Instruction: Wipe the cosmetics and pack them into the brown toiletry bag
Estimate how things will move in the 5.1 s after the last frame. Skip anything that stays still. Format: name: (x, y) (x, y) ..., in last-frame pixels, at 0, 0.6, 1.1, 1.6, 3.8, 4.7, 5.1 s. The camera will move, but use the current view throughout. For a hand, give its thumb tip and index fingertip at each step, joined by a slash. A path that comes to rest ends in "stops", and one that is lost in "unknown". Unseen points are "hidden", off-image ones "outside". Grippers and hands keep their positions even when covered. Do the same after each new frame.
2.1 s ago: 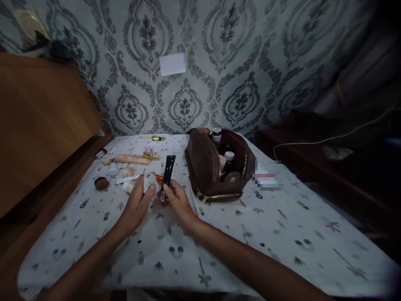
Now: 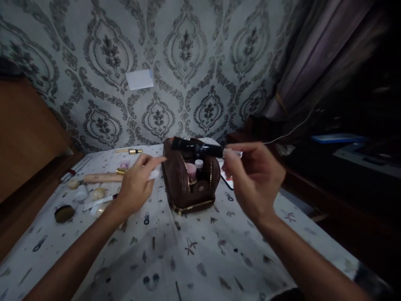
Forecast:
black cosmetic tube: (202, 149) (188, 145) (188, 139) (189, 131) hidden hidden hidden
white wipe: (154, 174) (172, 173) (172, 172) (165, 189) (171, 176) stops
left hand: (151, 173)/(167, 162) (166, 174)/(180, 163) (167, 174)/(180, 162) (159, 193)/(173, 170) (168, 175)/(182, 163) (168, 177)/(184, 163) (166, 178)/(185, 161)
right hand: (221, 152)/(222, 153) (189, 135)/(189, 137) (180, 146)/(179, 145) (196, 122)/(196, 123) (184, 147)/(178, 147) (183, 144)/(178, 143) (195, 129)/(190, 130)

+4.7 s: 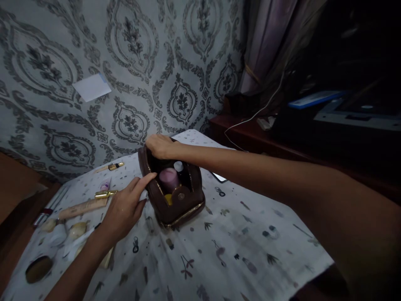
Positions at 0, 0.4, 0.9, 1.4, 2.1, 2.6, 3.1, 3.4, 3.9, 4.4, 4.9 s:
white wipe: (143, 196) (144, 196) (144, 196) (141, 198) (118, 247) (85, 262) hidden hidden hidden outside (36, 298)
silver bottle with red band: (49, 210) (49, 210) (49, 210) (49, 210) (49, 210) (49, 210) (53, 208) (55, 208) (51, 203) (113, 214) (123, 215)
left hand: (140, 197)/(155, 175) (138, 199)/(155, 173) (139, 199)/(155, 173) (136, 202)/(150, 172) (107, 229)/(120, 225) (76, 233)/(83, 223) unknown
right hand: (154, 150)/(149, 150) (160, 131)/(157, 133) (163, 143)/(157, 142) (163, 138)/(156, 139) (127, 248)/(123, 256) (98, 262)/(90, 258) (114, 242)/(116, 242) (116, 240)/(116, 242) (115, 241)/(117, 242) (104, 241)/(113, 225) (108, 233)/(121, 228)

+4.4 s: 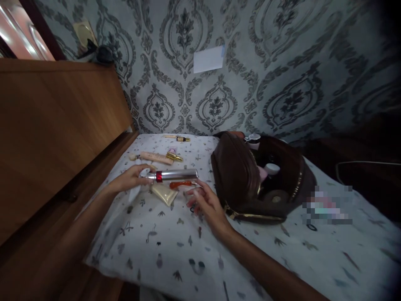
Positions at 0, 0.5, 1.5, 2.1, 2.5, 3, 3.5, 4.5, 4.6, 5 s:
white wipe: (135, 191) (145, 195) (173, 201) (184, 191) (192, 184) (206, 204) hidden hidden hidden hidden
silver bottle with red band: (174, 175) (183, 181) (188, 190) (188, 185) (194, 183) (180, 172) (183, 167) (330, 163) (320, 160) (265, 141)
left hand: (155, 181)/(156, 174) (162, 180)/(162, 176) (176, 177)/(177, 186) (223, 214)/(243, 203) (199, 185)/(192, 165) (200, 180)/(207, 174) unknown
right hand: (194, 191)/(192, 183) (204, 187)/(203, 190) (221, 200)/(223, 205) (211, 211)/(216, 205) (227, 201)/(223, 198) (223, 207)/(218, 194) (226, 204)/(219, 189) outside outside (325, 141)/(323, 133)

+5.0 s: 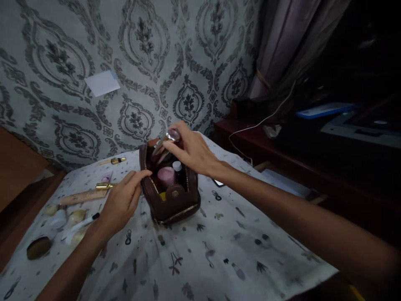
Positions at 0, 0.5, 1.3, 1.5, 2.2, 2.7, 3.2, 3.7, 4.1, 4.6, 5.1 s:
silver bottle with red band: (164, 145) (155, 150) (163, 121) (180, 127) (184, 136) (168, 154) (156, 155) (159, 158) (162, 158) (163, 159) (166, 161)
right hand: (165, 143)/(168, 135) (152, 153)/(152, 144) (159, 118)/(160, 108) (168, 103)/(168, 104) (163, 157)/(159, 159) (174, 157)/(159, 151) (155, 148)/(156, 149) (156, 156)/(155, 153) (162, 161)/(159, 155) (165, 163)/(158, 156) (168, 162)/(165, 157)

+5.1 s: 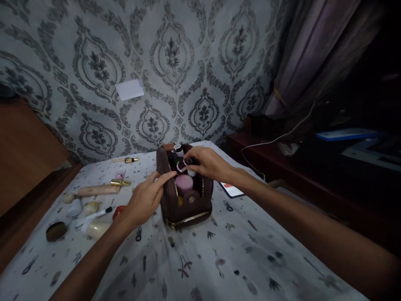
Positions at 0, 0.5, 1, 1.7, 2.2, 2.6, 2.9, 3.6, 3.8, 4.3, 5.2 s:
white wipe: hidden hidden hidden hidden (139, 200) hidden hidden hidden hidden hidden (122, 230)
silver bottle with red band: (182, 166) (189, 176) stops
orange bottle with gold cap: (120, 212) (120, 212) (120, 212) (120, 212) (120, 212) (120, 212) (120, 212) (120, 212) (121, 215) (126, 221) (126, 217)
left hand: (160, 186)/(175, 172) (160, 185)/(175, 172) (160, 186)/(175, 172) (160, 186)/(174, 171) (144, 197)/(149, 195) (113, 204)/(118, 208) (88, 192)/(96, 187) (122, 200)/(126, 193) (130, 210)/(129, 210) (128, 209)/(130, 213) (121, 208)/(125, 207)
right hand: (186, 167)/(183, 161) (181, 148)/(175, 145) (181, 152)/(173, 151) (186, 151)/(178, 149) (190, 164)/(182, 162) (142, 239)/(127, 240) (128, 226)/(123, 222) (138, 219)/(130, 205) (137, 219)/(131, 208) (129, 227)/(130, 221) (124, 223)/(130, 220)

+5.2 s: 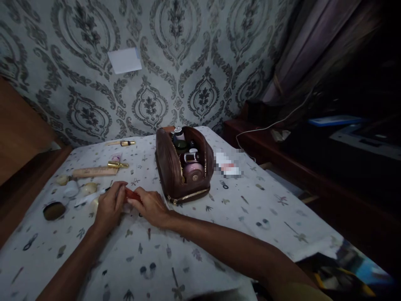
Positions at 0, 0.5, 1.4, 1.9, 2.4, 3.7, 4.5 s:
white wipe: (126, 207) (115, 214) (121, 212) (124, 211) (127, 208) hidden hidden
orange bottle with gold cap: (132, 195) (121, 203) (132, 193) (133, 197) (130, 194) (226, 135) (190, 134)
left hand: (124, 187)/(127, 186) (114, 184)/(119, 188) (124, 189)/(133, 186) (124, 184)/(125, 196) (118, 183)/(128, 183) (168, 164)/(178, 157) (170, 164)/(180, 155)
right hand: (128, 201)/(133, 199) (124, 210)/(119, 195) (126, 204)/(128, 198) (125, 205)/(124, 193) (127, 201)/(131, 194) (217, 130)/(223, 135) (180, 131)/(187, 132)

